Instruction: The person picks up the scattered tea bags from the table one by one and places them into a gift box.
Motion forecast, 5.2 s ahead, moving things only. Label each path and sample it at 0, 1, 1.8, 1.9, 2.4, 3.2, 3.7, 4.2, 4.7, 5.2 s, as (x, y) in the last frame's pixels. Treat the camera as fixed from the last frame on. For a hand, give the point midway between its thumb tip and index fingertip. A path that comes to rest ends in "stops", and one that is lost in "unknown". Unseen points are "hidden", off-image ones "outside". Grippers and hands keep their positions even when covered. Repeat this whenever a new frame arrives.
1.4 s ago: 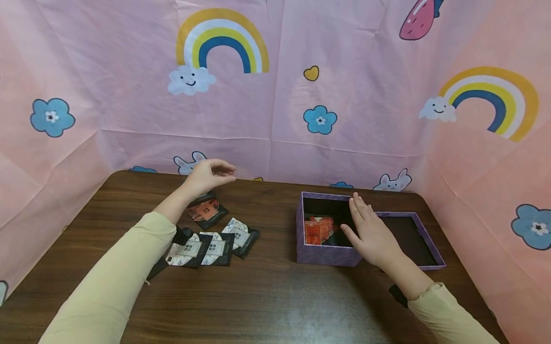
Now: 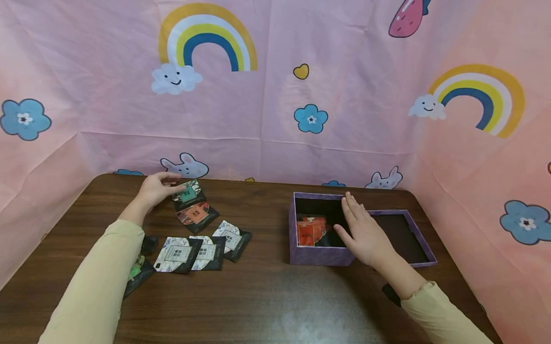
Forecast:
teal and black tea bag: (188, 193) (187, 193) (183, 191) (182, 191) (183, 188) (247, 188) (295, 195) (313, 206) (314, 218) (312, 223)
left hand: (175, 182) (177, 187) (174, 183) (171, 181) (169, 173) (232, 172) (280, 179) (300, 189) (305, 204) (307, 209)

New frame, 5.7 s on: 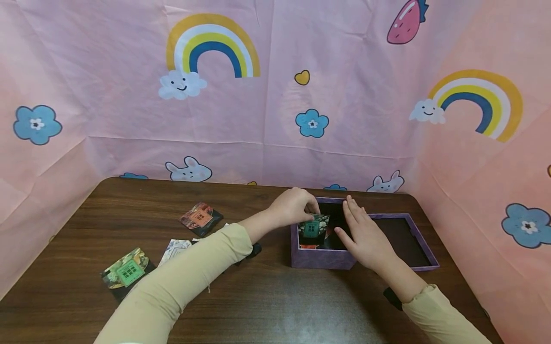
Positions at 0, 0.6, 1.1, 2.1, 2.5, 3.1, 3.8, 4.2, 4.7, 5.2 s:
left hand: (308, 217) (308, 216) (308, 211) (247, 192) (220, 190) (192, 198) (188, 207) (190, 210) stops

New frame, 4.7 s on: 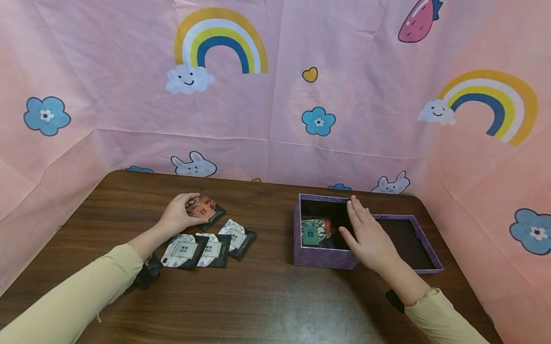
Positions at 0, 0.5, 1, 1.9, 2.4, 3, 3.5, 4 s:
orange and black tea bag: (205, 210) (205, 210) (206, 211) (199, 206) (199, 194) (224, 186) (257, 188) (291, 193)
left hand: (195, 207) (196, 206) (194, 204) (183, 194) (186, 182) (207, 172) (242, 172) (277, 178)

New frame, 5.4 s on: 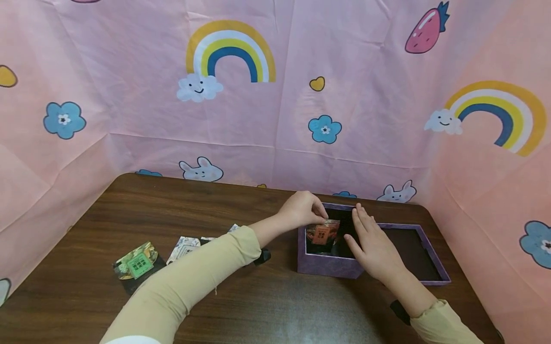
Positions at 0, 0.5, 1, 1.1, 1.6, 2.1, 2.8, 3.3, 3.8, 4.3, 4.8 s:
left hand: (318, 221) (317, 220) (310, 210) (307, 208) (277, 204) (244, 209) (187, 210) (148, 216) (117, 230) (114, 246) (120, 250)

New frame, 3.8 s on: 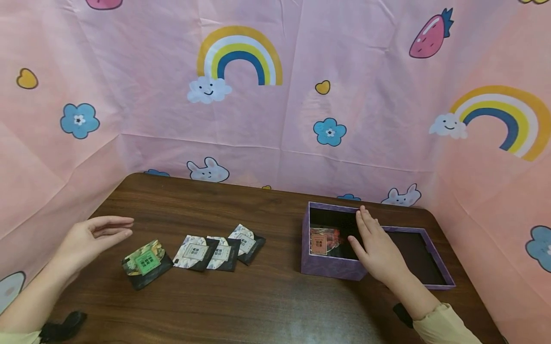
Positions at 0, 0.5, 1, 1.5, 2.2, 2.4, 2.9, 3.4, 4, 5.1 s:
green and yellow tea bag: (147, 264) (147, 264) (147, 264) (150, 262) (149, 260) (149, 257) (149, 251) (153, 237) (184, 221) (264, 205)
left hand: (127, 227) (123, 243) (129, 246) (136, 253) (141, 255) (140, 251) (140, 239) (143, 221) (175, 203) (254, 189)

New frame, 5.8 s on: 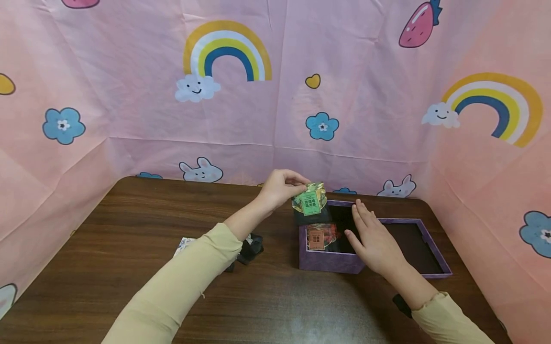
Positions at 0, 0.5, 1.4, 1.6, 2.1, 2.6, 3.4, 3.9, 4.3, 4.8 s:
green and yellow tea bag: (311, 204) (322, 213) (323, 228) (323, 229) (321, 232) (320, 237) stops
left hand: (299, 186) (313, 196) (317, 214) (316, 214) (315, 211) (303, 204) (254, 198) (214, 201) (196, 210) (183, 227)

